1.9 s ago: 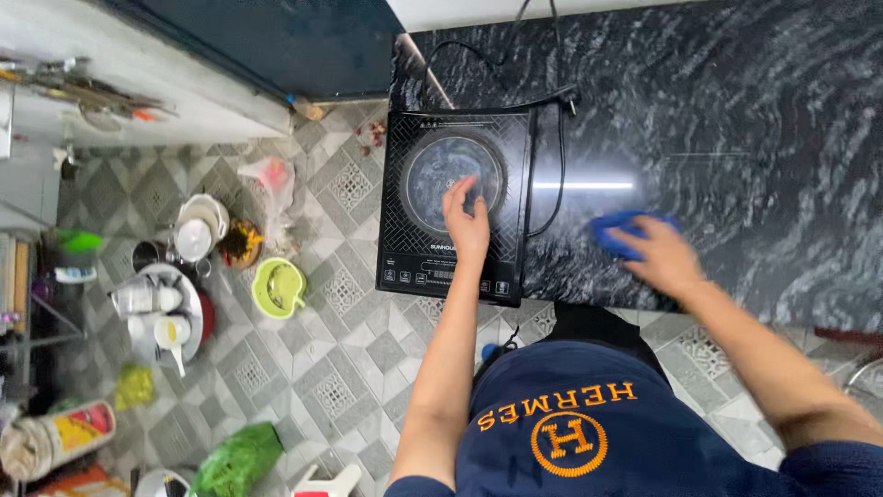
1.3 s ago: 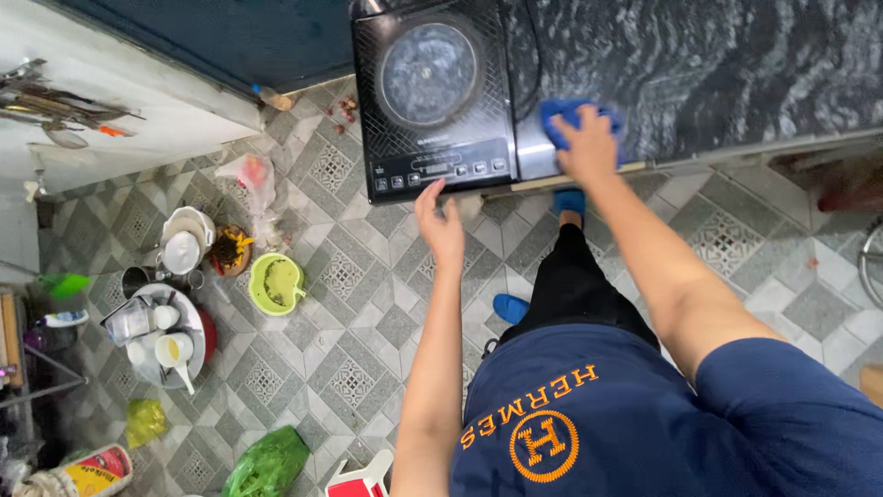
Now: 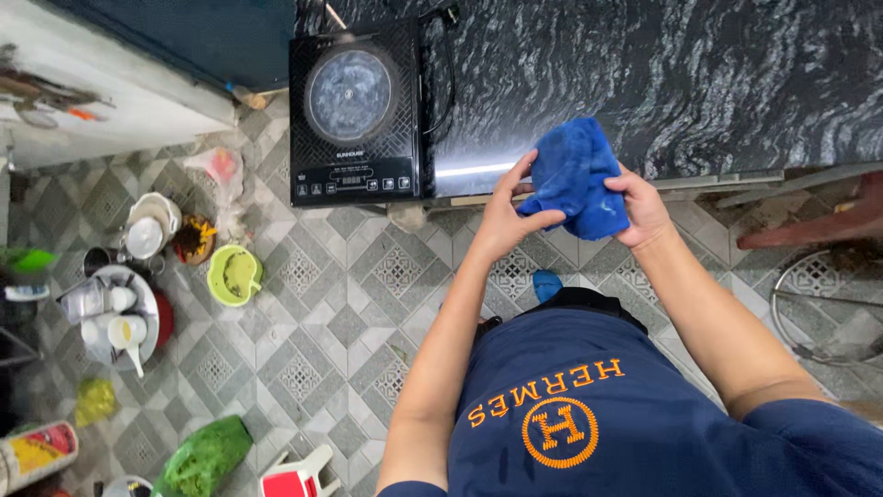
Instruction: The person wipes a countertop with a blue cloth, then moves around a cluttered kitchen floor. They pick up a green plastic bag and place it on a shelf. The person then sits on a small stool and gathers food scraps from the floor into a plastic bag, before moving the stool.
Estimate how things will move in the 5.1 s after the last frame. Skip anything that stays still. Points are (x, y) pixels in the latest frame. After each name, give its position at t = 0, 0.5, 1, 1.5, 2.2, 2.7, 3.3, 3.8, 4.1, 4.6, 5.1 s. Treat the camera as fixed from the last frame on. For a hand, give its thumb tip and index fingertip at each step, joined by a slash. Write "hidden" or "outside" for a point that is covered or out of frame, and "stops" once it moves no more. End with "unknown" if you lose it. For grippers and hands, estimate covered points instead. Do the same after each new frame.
blue cloth: (577, 177) (574, 202) (526, 247) (521, 257) (467, 267) (452, 246) (406, 280) (401, 281) (380, 298) (431, 285) (432, 233)
left hand: (560, 218)/(532, 154) (555, 240)/(509, 176) (469, 279)/(477, 248) (473, 289)/(457, 248) (432, 271)/(448, 269) (387, 261)/(393, 265) (356, 269)/(376, 275) (361, 284)/(374, 283) (341, 291)/(362, 289) (388, 303)/(386, 294) (420, 253)/(416, 246)
right hand: (608, 182)/(585, 153) (605, 191)/(578, 170) (566, 226)/(554, 216) (511, 245)/(500, 242) (493, 200)/(486, 194) (473, 191)/(469, 195) (461, 237)/(442, 224) (429, 234)/(441, 243) (443, 283)/(436, 257) (474, 272)/(478, 269) (445, 212)/(457, 209)

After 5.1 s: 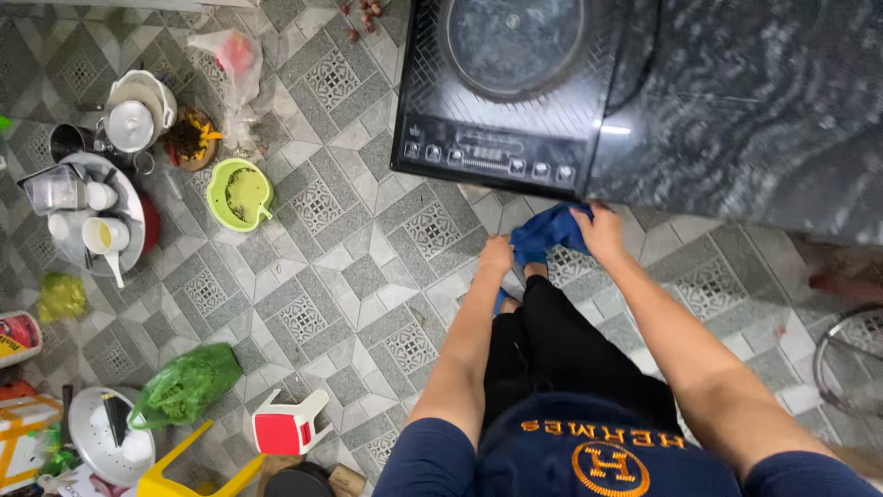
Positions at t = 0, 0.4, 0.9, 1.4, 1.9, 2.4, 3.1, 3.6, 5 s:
blue cloth: (549, 232) (554, 206) (561, 174) stops
green plastic bag of scraps: (188, 387) (188, 387) (188, 387) (188, 387) (188, 387) (188, 387) (188, 387) (186, 387) (60, 416)
left hand: (515, 245)/(508, 234) (515, 221)/(497, 200) (415, 265)/(398, 248) (232, 404)/(217, 401) (168, 440)/(160, 440) (14, 388)/(8, 388) outside (91, 411)/(110, 413) outside
right hand: (571, 208)/(584, 206) (535, 189)/(545, 171) (459, 265)/(450, 254) (253, 331)/(253, 330) (174, 326)/(177, 327) (25, 306)/(31, 307) outside (76, 407)/(82, 406) outside

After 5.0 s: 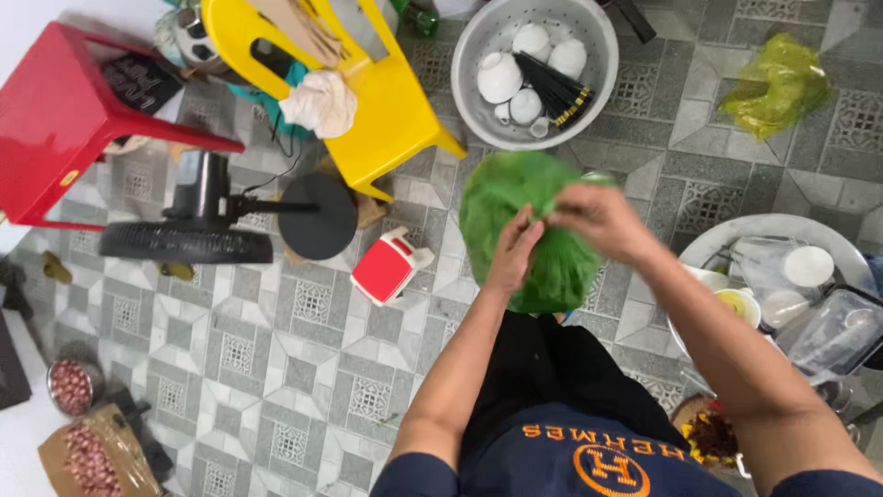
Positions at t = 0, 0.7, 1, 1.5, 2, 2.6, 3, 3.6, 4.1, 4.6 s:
green plastic bag of scraps: (531, 232) (537, 267) (472, 313) (379, 426) (321, 434) (127, 405) (133, 343) (5, 316) outside outside
left hand: (540, 229)/(542, 218) (501, 325)/(500, 316) (412, 381)/(397, 392) (309, 488)/(309, 495) outside outside outside outside outside outside
right hand: (557, 222)/(553, 214) (522, 294)/(524, 276) (421, 449)/(390, 435) outside outside outside outside outside outside outside

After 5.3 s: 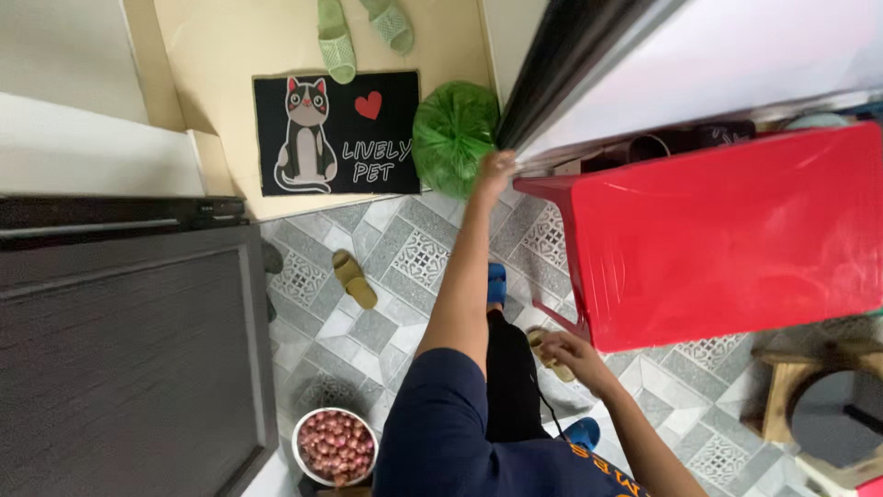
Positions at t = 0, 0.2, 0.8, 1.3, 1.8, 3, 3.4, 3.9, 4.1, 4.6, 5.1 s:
left hand: (523, 164)/(521, 147) (565, 222)/(561, 211) outside outside outside outside outside outside outside outside outside
right hand: (551, 352)/(542, 345) (570, 362)/(560, 353) outside outside outside outside outside outside outside outside outside

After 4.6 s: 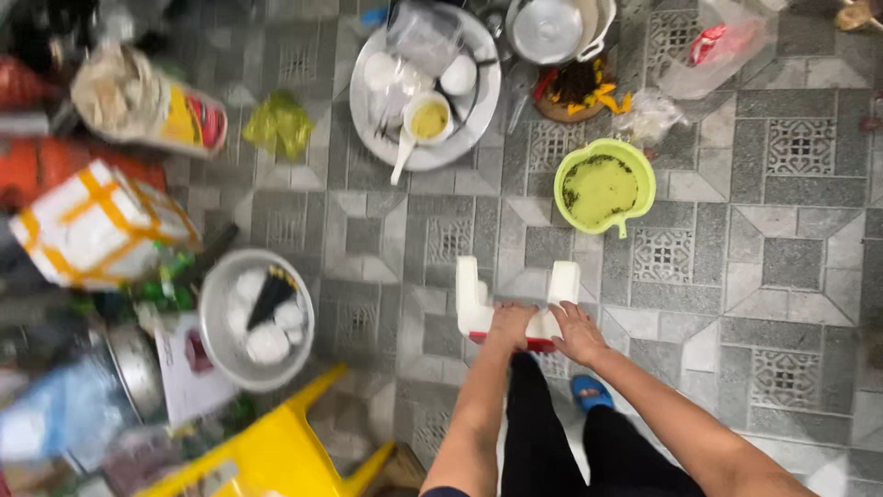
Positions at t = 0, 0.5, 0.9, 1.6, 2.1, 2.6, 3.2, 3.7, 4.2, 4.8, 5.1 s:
small red and white stool: (516, 309) (522, 231) (533, 232) (515, 246) (544, 239) stops
lime green apple-shaped basin: (604, 186) (604, 186) (604, 186) (604, 186) (604, 186) (605, 187) (633, 187) (686, 172) (689, 170) (730, 122) (738, 33)
left hand: (521, 346)/(536, 307) (527, 245)/(549, 222) (554, 233)/(564, 208) (541, 227)/(540, 225) (624, 103)/(628, 68) (598, 107)/(602, 74) (601, 101)/(631, 79) (622, 94)/(645, 82) (635, 99)/(640, 99) (659, 78)/(658, 68) (664, 33)/(652, 36)
right hand: (556, 343)/(552, 307) (605, 242)/(608, 222) (613, 183)/(615, 173) (652, 172)/(668, 158) (623, 129)/(630, 107) (566, 219)/(569, 218) (587, 218)/(594, 218) (646, 204)/(655, 205) (675, 188)/(673, 180) (717, 161)/(740, 153) (742, 67)/(758, 58)

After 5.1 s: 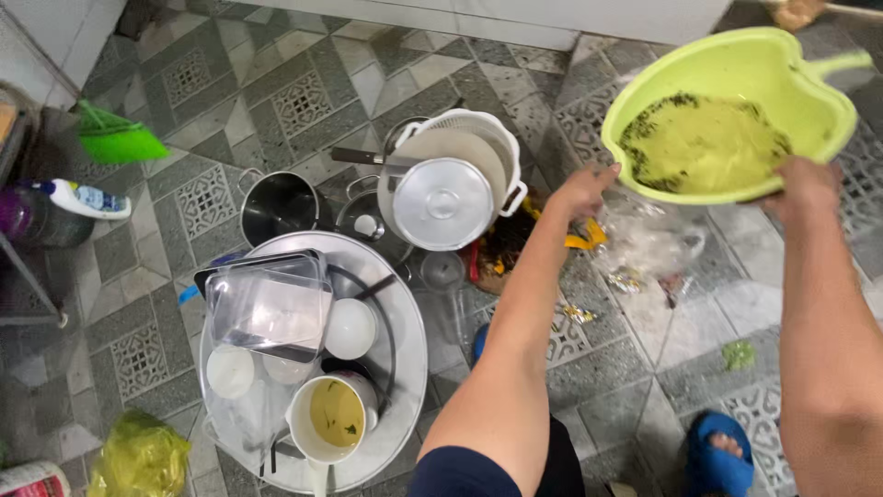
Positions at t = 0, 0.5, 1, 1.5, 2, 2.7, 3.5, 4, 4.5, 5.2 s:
lime green apple-shaped basin: (728, 117) (569, 42) (520, 47) (635, 84) (677, 190) (596, 118) (586, 137) stops
crumpled clear plastic bag: (648, 243) (648, 243) (648, 243) (648, 243) (648, 243) (648, 243) (648, 243) (648, 243) (648, 249) (669, 292)
left hand: (620, 164)/(593, 163) (567, 136)/(536, 129) (561, 146)/(525, 137) (531, 159)/(513, 141) (520, 161)/(510, 147) (522, 143)/(511, 139) (543, 159)/(522, 149) (544, 158)/(538, 157) (545, 172)/(539, 164) (668, 285)/(636, 216)
right hand: (776, 161)/(787, 138) (615, 23)/outside (573, 16)/outside (674, 110)/(696, 77) (715, 253)/(713, 237) (609, 158)/(625, 161) (619, 188)/(636, 195) (613, 221)/(609, 217) (665, 254)/(699, 247) (752, 339)/(745, 326)

